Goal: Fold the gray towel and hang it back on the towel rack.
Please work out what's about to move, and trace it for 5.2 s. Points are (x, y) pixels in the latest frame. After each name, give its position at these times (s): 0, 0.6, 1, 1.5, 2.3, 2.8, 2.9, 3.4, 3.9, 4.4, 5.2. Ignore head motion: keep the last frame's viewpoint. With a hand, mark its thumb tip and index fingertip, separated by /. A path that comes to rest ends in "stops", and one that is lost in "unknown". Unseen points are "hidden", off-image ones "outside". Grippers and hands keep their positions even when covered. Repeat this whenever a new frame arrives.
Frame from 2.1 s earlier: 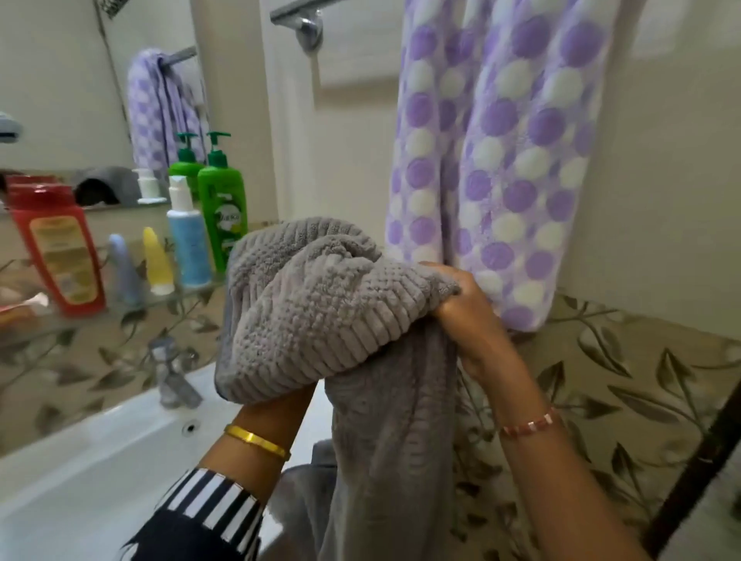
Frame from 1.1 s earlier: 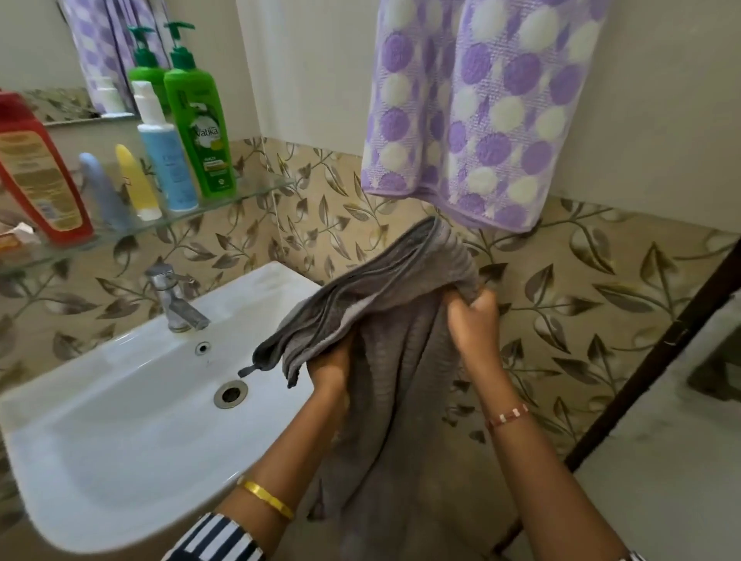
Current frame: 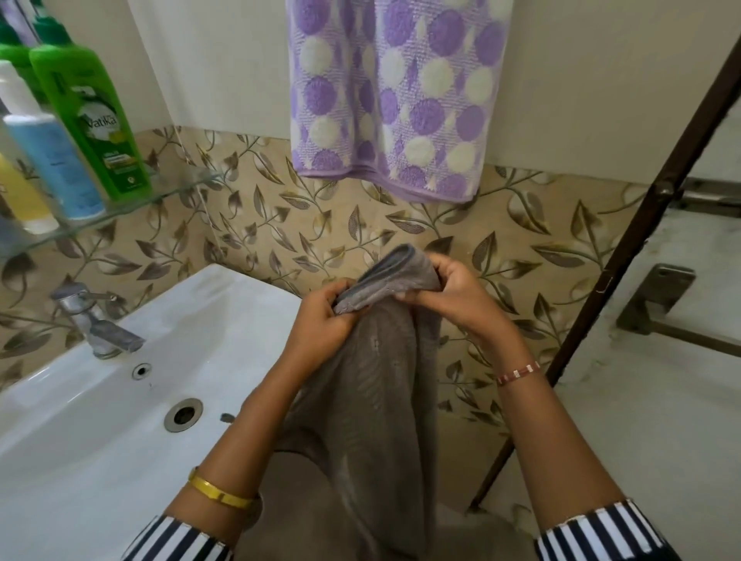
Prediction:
gray textured towel: (382, 387) (389, 354) (386, 390) (341, 429) (381, 379) (366, 435) (366, 438) (360, 387) (349, 365) (362, 373) (325, 393)
left hand: (367, 298)/(373, 293) (318, 348)/(310, 354) (351, 324)/(350, 327) (320, 309)/(358, 319) (325, 339)/(336, 329) (341, 304)/(369, 314) (351, 306)/(370, 319) (317, 256)/(337, 249) (224, 225)/(244, 218) (221, 273)/(246, 284) (348, 268)/(326, 235)
right hand: (394, 294)/(391, 268) (404, 261)/(409, 238) (396, 302)/(418, 268) (346, 340)/(358, 307) (424, 302)/(411, 302) (348, 339)/(332, 339) (351, 345)/(326, 351) (360, 356)/(341, 308) (429, 284)/(438, 277) (462, 282)/(438, 260) (311, 212)/(317, 201)

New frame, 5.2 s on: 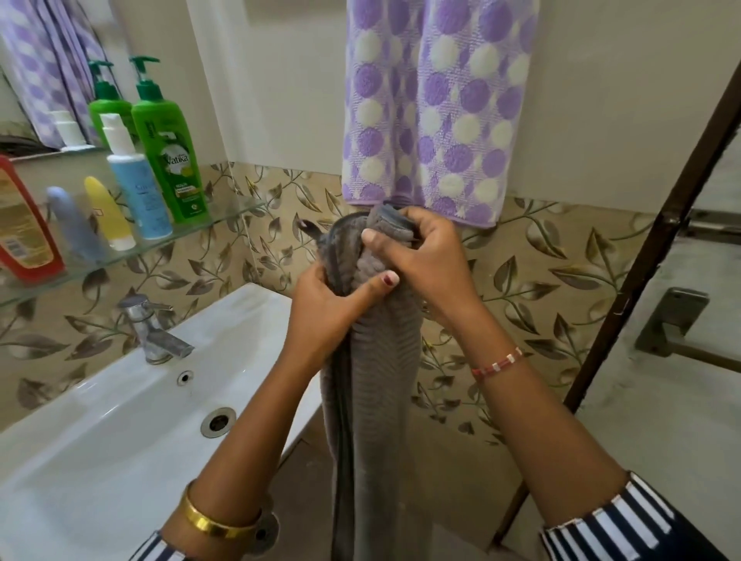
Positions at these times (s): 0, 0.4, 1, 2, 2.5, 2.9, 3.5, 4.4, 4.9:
gray textured towel: (373, 382) (366, 365) (320, 260) (259, 17) outside outside (298, 14) (303, 27) (296, 43)
left hand: (395, 277)/(376, 251) (338, 252)/(324, 234) (281, 253)/(280, 206) outside outside outside outside outside outside
right hand: (364, 233)/(369, 224) (392, 247)/(418, 195) (322, 170)/(344, 150) (263, 19)/outside outside outside outside outside outside

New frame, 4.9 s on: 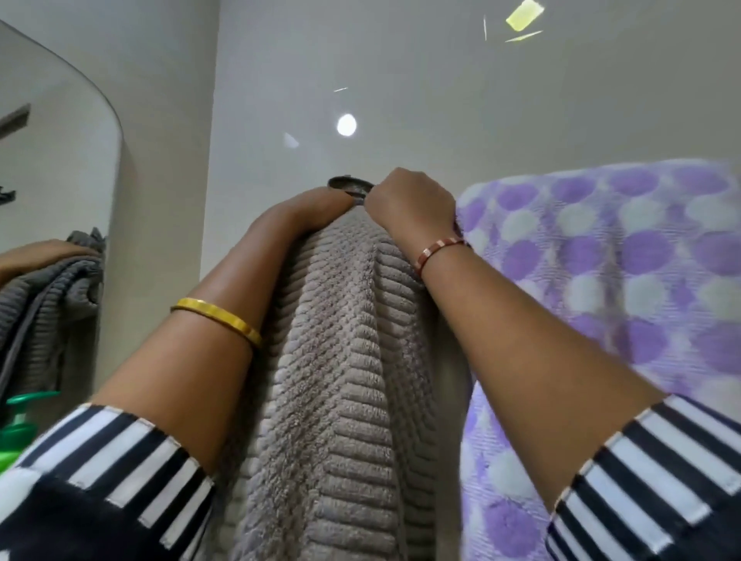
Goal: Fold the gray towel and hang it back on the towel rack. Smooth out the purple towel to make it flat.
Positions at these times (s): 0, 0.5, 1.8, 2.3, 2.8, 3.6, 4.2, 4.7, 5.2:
gray textured towel: (342, 382) (347, 398) (369, 433) (368, 446) (360, 472) (379, 431) (342, 418) stops
purple polka-dot towel: (602, 324) (602, 324) (602, 324) (602, 324) (602, 324) (602, 324) (639, 454) (637, 447) (621, 417)
left hand: (358, 205)/(358, 219) (345, 197)/(355, 202) (388, 203)/(378, 208) (402, 242)/(362, 201) (428, 328)/(366, 232) (382, 363)/(360, 315) (562, 222)/(521, 203) (533, 230)/(469, 224) (522, 173)/(539, 194)
right hand: (388, 188)/(386, 198) (417, 317)/(425, 273) (418, 324)/(394, 350) (429, 347)/(416, 343) (430, 396)/(401, 406) (429, 367)/(427, 328) (638, 220)/(686, 166) (660, 204)/(712, 174) (629, 135)/(634, 158)

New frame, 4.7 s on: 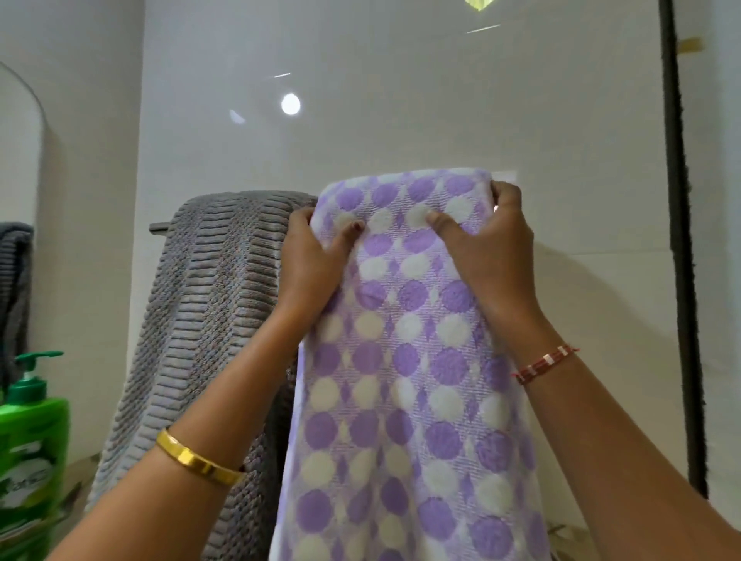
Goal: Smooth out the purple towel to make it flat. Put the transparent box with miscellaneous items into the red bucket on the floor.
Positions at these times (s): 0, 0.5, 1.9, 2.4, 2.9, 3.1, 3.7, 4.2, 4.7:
purple polka-dot towel: (411, 370) (406, 351) (381, 351) (383, 365) (387, 339) (387, 339) (387, 339) (387, 339) hidden
left hand: (361, 218)/(327, 212) (354, 174)/(362, 192) (366, 353)/(352, 308) (298, 341)/(242, 301) (244, 420)/(236, 374) (185, 431)/(177, 384) (140, 552)/(140, 492) outside unknown
right hand: (429, 204)/(483, 181) (424, 150)/(442, 165) (395, 345)/(397, 293) (322, 315)/(325, 266) (286, 407)/(269, 366) (249, 439)/(233, 402) (206, 555)/(190, 529) outside unknown

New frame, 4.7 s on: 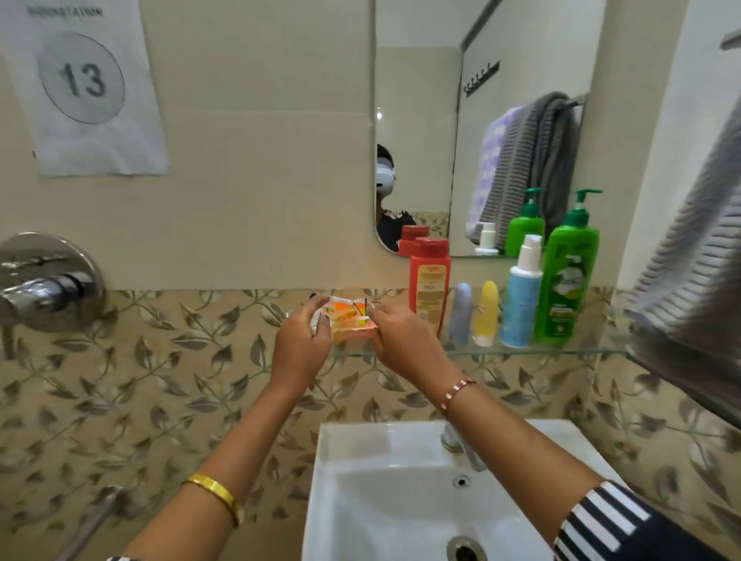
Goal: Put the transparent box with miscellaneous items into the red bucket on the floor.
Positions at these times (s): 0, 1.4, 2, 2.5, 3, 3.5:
transparent box with orange packets: (345, 318) (326, 314) (302, 468) outside outside outside
left hand: (323, 314)/(328, 296) (298, 325)/(311, 319) (273, 525)/(280, 495) outside outside outside
right hand: (376, 326)/(374, 321) (371, 346)/(365, 343) (376, 482)/(364, 487) outside outside outside

